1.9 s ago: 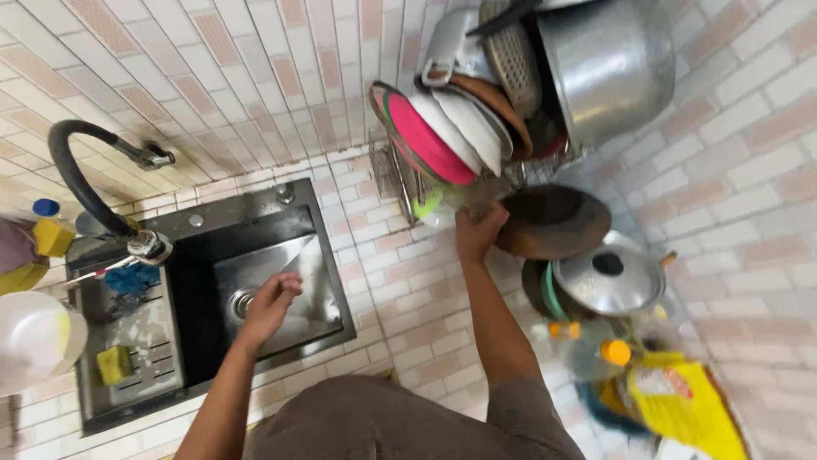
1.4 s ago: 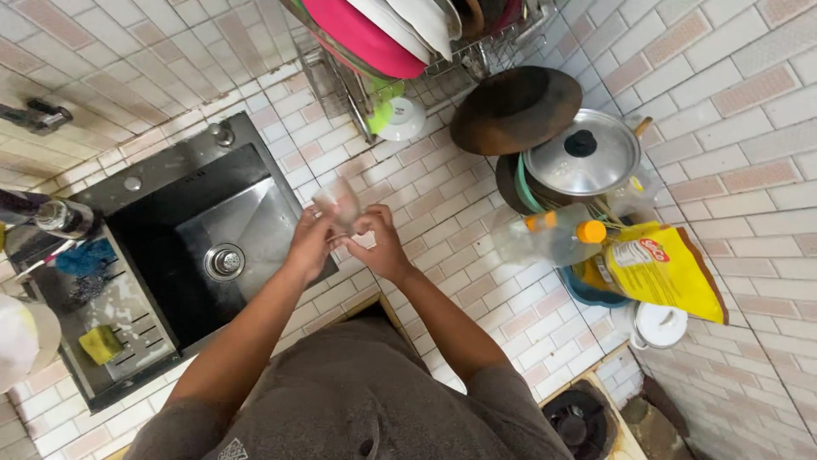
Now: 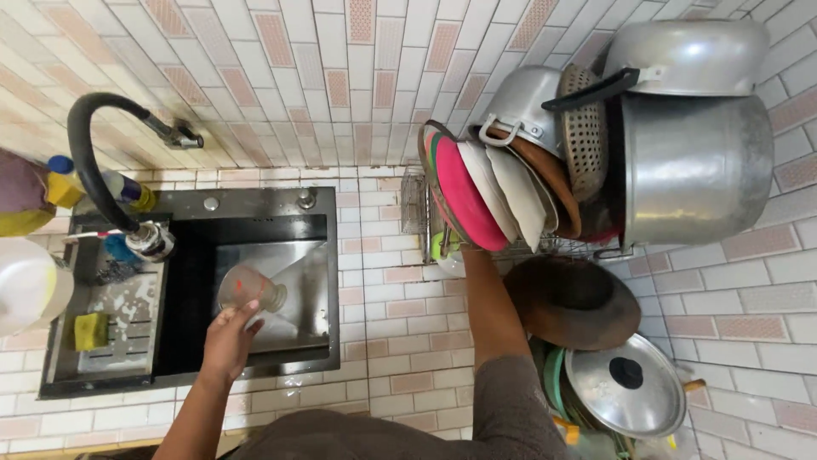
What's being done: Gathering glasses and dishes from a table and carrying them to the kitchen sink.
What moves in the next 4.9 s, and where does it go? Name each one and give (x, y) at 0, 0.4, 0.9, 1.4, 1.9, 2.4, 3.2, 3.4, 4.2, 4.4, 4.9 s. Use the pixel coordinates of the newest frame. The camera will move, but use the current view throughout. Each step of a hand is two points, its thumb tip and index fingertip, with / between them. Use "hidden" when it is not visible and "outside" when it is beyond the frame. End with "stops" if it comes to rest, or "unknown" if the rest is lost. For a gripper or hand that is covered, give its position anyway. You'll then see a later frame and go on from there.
frosted glass cup with orange print: (249, 290) (276, 281) (336, 313) (350, 367) (282, 330) (254, 332) (273, 324) (258, 342) outside outside outside
clear glass with red print: hidden (503, 257) (392, 339) (347, 345) (305, 352) (288, 337) (302, 340) (288, 360) outside outside outside
white saucer with floral print: (452, 262) (452, 262) (452, 262) (452, 262) (457, 261) hidden hidden hidden outside outside outside
small green cup lid: (438, 247) (438, 247) (438, 247) (438, 247) (438, 247) (438, 247) (444, 277) (430, 315) outside outside outside
small green cup lid: (461, 232) (461, 232) (461, 232) (461, 232) (461, 232) (461, 241) (461, 261) (434, 300) outside outside hidden
left hand: (252, 305)/(246, 308) (290, 306)/(258, 322) (322, 330)/(298, 332) (331, 391)/(301, 373) (272, 354)/(250, 361) (244, 348)/(248, 344) (253, 335)/(271, 322) (234, 364)/(258, 346) outside outside outside
right hand: (479, 194)/(502, 186) (496, 259)/(518, 257) (411, 350)/(413, 342) (378, 346)/(372, 347) (438, 285)/(458, 246) (448, 267)/(453, 246) (465, 291)/(453, 265) (439, 331)/(436, 309) outside outside outside

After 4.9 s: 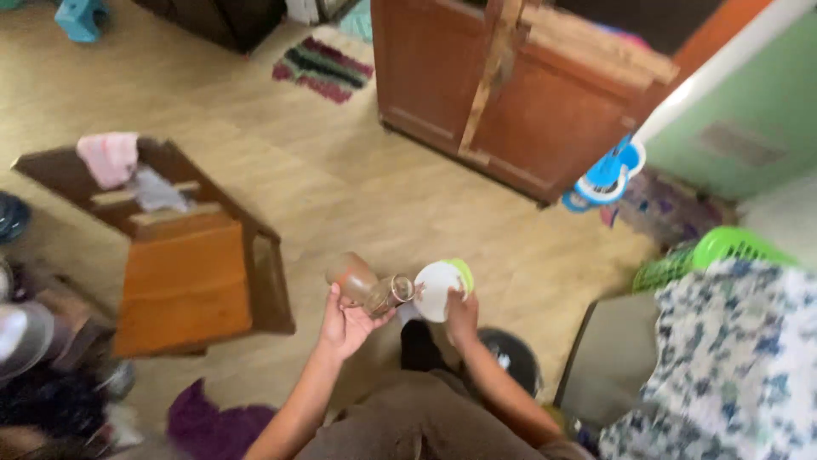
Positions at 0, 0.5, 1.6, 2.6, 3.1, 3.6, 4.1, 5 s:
frosted glass cup with orange print: (354, 276) (330, 108) outside outside outside outside outside outside
clear glass with red print: (389, 293) (367, 118) outside outside outside outside outside outside
white saucer with floral print: (437, 290) (401, 126) outside outside outside outside outside outside
small green cup lid: (461, 273) (430, 119) outside outside outside outside outside outside
left hand: (330, 283)/(363, 280) (305, 106)/(345, 103) outside outside outside outside outside outside
right hand: (450, 286)/(451, 273) (412, 129)/(411, 121) outside outside outside outside outside outside

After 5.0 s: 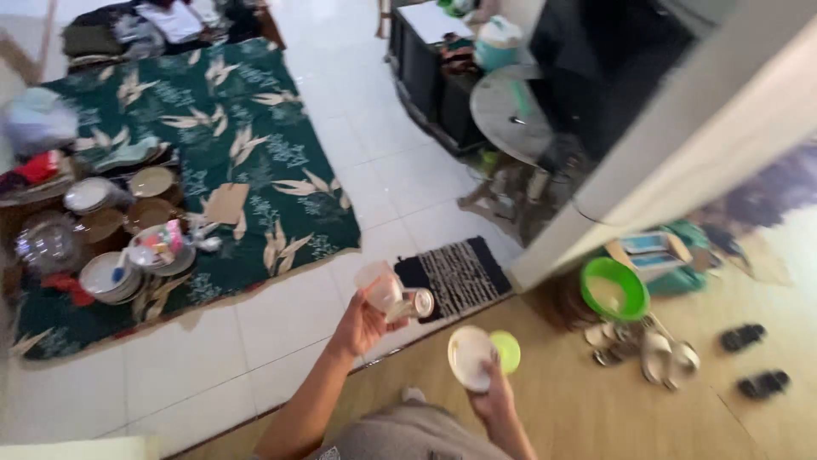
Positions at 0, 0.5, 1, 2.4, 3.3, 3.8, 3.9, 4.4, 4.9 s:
frosted glass cup with orange print: (379, 285) (315, 175) (333, 24) outside outside outside outside outside outside
clear glass with red print: (412, 304) (347, 181) (355, 32) outside outside outside outside outside outside
white saucer with floral print: (471, 358) (416, 164) (416, 115) outside outside outside outside outside outside
small green cup lid: (506, 351) (436, 145) (434, 105) outside outside outside outside outside outside
small green cup lid: (403, 283) (406, 149) hidden hidden outside hidden hidden hidden hidden
left hand: (356, 289)/(387, 277) (310, 176)/(326, 171) (331, 28)/(341, 27) outside outside outside outside outside outside
right hand: (485, 353)/(483, 340) (425, 154)/(418, 148) (421, 108)/(420, 108) outside outside outside outside outside outside

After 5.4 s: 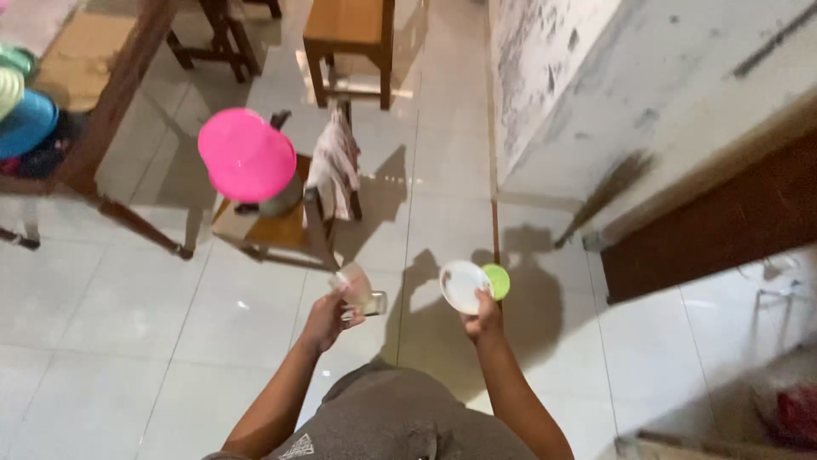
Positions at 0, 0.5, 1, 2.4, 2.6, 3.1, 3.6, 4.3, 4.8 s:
frosted glass cup with orange print: (352, 284) (402, 135) (359, 9) outside outside outside outside outside outside
clear glass with red print: (370, 304) (424, 101) outside outside outside outside outside outside outside
white saucer with floral print: (465, 286) (485, 177) (424, 39) outside outside outside outside outside outside
small green cup lid: (495, 281) (508, 151) (440, 6) outside outside outside outside stops
left hand: (342, 287)/(355, 289) (396, 135)/(401, 145) (350, 7)/(362, 17) outside outside outside outside outside outside
right hand: (477, 283)/(476, 271) (495, 174)/(496, 172) (433, 39)/(431, 38) outside outside outside outside outside outside

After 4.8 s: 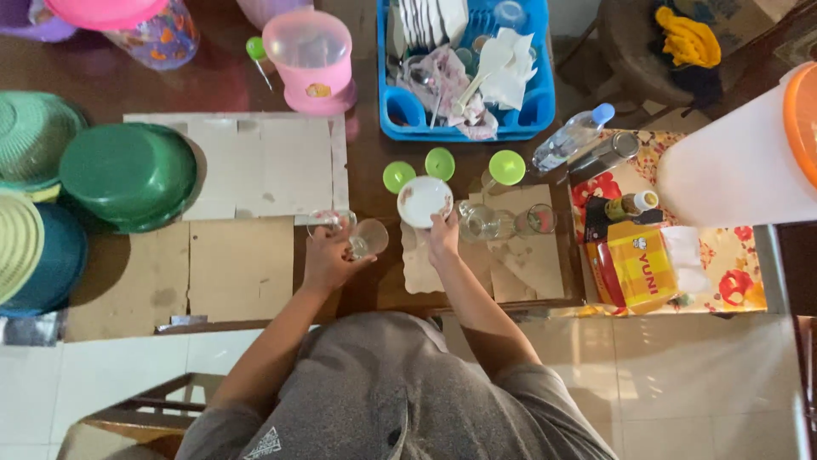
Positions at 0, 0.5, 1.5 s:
frosted glass cup with orange print: (366, 239) (377, 235) (392, 236)
right hand: (433, 214)/(441, 201) (426, 250)/(428, 235) (374, 250)/(399, 217)

